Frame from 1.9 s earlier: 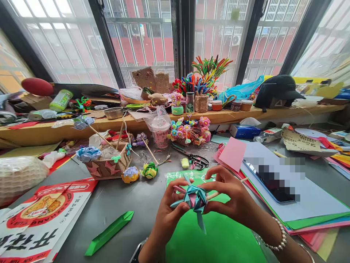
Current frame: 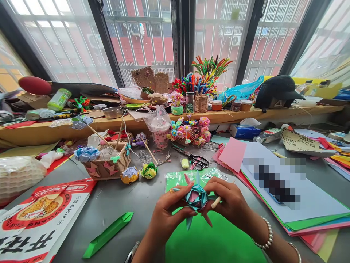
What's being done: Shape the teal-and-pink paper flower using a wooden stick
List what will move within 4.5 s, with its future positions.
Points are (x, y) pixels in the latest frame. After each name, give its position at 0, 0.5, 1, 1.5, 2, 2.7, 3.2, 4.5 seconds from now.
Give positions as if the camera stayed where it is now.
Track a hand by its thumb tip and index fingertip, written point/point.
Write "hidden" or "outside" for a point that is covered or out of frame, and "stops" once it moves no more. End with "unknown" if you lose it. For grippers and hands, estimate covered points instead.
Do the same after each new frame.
teal-and-pink paper flower: (196, 197) (189, 190) (187, 190) (190, 187) (188, 183) stops
wooden stick: (220, 198) (222, 195) (224, 196) (227, 196) (226, 197) stops
left hand: (195, 211)/(193, 186) (194, 206)/(186, 178) (189, 200)/(200, 192) (184, 194)/(184, 184) (184, 193)/(182, 191) (183, 191)/(182, 192) (184, 192)/(186, 193) (182, 189)/(183, 192)
right hand: (204, 208)/(203, 196) (202, 200)/(200, 190) (200, 198)/(198, 197) (203, 196)/(199, 192) (206, 195)/(198, 190) (205, 196)/(197, 189) (206, 195)/(196, 187) (201, 198)/(196, 193)

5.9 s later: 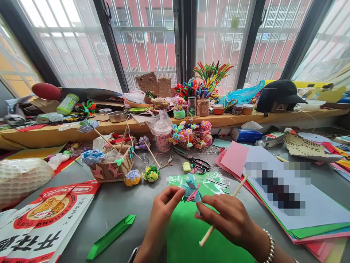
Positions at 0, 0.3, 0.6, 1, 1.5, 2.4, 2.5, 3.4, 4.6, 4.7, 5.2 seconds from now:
teal-and-pink paper flower: (191, 191) (192, 189) (193, 193) (191, 188) (194, 190) (196, 190) (197, 195) (192, 196) (193, 187) stops
wooden stick: (224, 210) (225, 206) (222, 214) (226, 204) (229, 211) (227, 204) (224, 206) (221, 202) stops
left hand: (185, 190)/(183, 198) (187, 193)/(186, 201) (189, 197)/(187, 204) (188, 195)/(186, 202) (187, 198)/(186, 207) (196, 206)/(194, 193) (197, 204)/(195, 194) (193, 200)/(195, 193) (187, 197)/(195, 187) stops
right hand: (200, 216)/(199, 209) (201, 209)/(198, 202) (208, 216)/(195, 208) (199, 215)/(200, 201) (211, 213)/(201, 205) (202, 200)/(201, 198) (199, 208)/(198, 200) (202, 204)/(196, 200) (201, 197)/(192, 189) stops

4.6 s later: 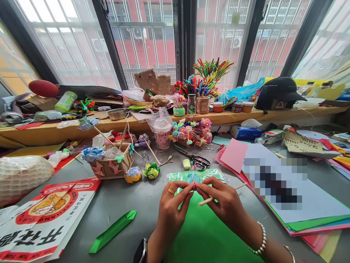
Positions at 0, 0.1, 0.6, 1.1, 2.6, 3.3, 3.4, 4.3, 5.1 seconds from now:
teal-and-pink paper flower: (193, 183) (193, 183) (192, 183) (194, 184) (194, 189) (197, 200) (197, 203) (198, 205) (196, 183)
wooden stick: (223, 194) (223, 194) (221, 195) (222, 196) (221, 197) (224, 195) (225, 195) (215, 189) (220, 191)
left hand: (188, 193)/(195, 183) (188, 193)/(195, 183) (187, 193)/(195, 183) (189, 193)/(196, 187) (188, 194)/(193, 193) (192, 198)/(195, 200) (192, 199)/(195, 201) (192, 200)/(195, 204) (191, 193)/(196, 194)
right hand: (201, 192)/(193, 185) (201, 192)/(192, 184) (202, 193)/(192, 184) (201, 193)/(194, 188) (202, 194)/(194, 192) (202, 196)/(199, 201) (202, 196)/(200, 202) (199, 198)/(199, 201) (201, 195)/(197, 196)

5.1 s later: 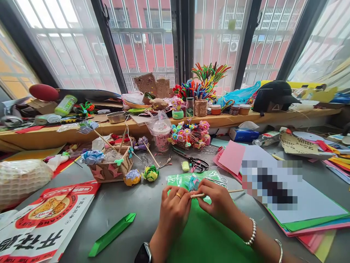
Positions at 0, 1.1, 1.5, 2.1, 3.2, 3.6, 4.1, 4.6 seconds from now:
left hand: (190, 195)/(194, 196) (190, 194)/(193, 196) (190, 195)/(193, 197) (191, 196)/(194, 196) (192, 196)/(196, 194) (191, 194)/(194, 193) (191, 195)/(194, 194) (192, 191)/(185, 183)
right hand: (199, 197)/(195, 198) (200, 195)/(194, 196) (199, 195)/(195, 196) (199, 194)/(196, 195) (199, 190)/(199, 196) (199, 189)/(198, 194) (200, 189)/(198, 194) (209, 184)/(205, 186)

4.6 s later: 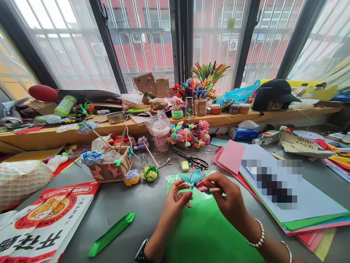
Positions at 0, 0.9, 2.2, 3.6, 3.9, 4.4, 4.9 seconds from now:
teal-and-pink paper flower: (195, 180) (192, 179) (187, 181) (192, 180) (191, 181) (193, 182) (192, 185)
wooden stick: (221, 190) (219, 194) (217, 200) (219, 193) (219, 191) (219, 189) (218, 187)
left hand: (191, 191)/(185, 183) (189, 189)/(185, 183) (195, 195)/(195, 192) (196, 195)/(198, 201) (196, 195)/(197, 201) (198, 197)/(198, 206) (201, 200)/(200, 209)
right hand: (208, 183)/(204, 186) (201, 189)/(196, 190) (202, 199)/(193, 193) (202, 190)/(196, 194) stops

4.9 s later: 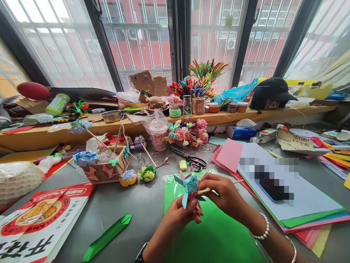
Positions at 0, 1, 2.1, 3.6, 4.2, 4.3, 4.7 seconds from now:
teal-and-pink paper flower: (190, 185) (191, 186) (191, 186) (191, 191) (189, 190) (189, 191) (186, 191)
wooden stick: (217, 187) (216, 191) (216, 189) (219, 195) (219, 197) (220, 198) (214, 198)
left hand: (200, 201)/(198, 210) (197, 203)/(196, 214) (199, 200)/(200, 199) (196, 201)/(200, 205) (196, 213)/(177, 172) (196, 213)/(179, 173) (192, 204)/(185, 178)
right hand: (199, 189)/(196, 195) (201, 189)/(197, 195) (198, 193)/(199, 194) (202, 192)/(200, 198) (200, 199)/(193, 203) (200, 200)/(193, 205) (197, 202)/(195, 204)

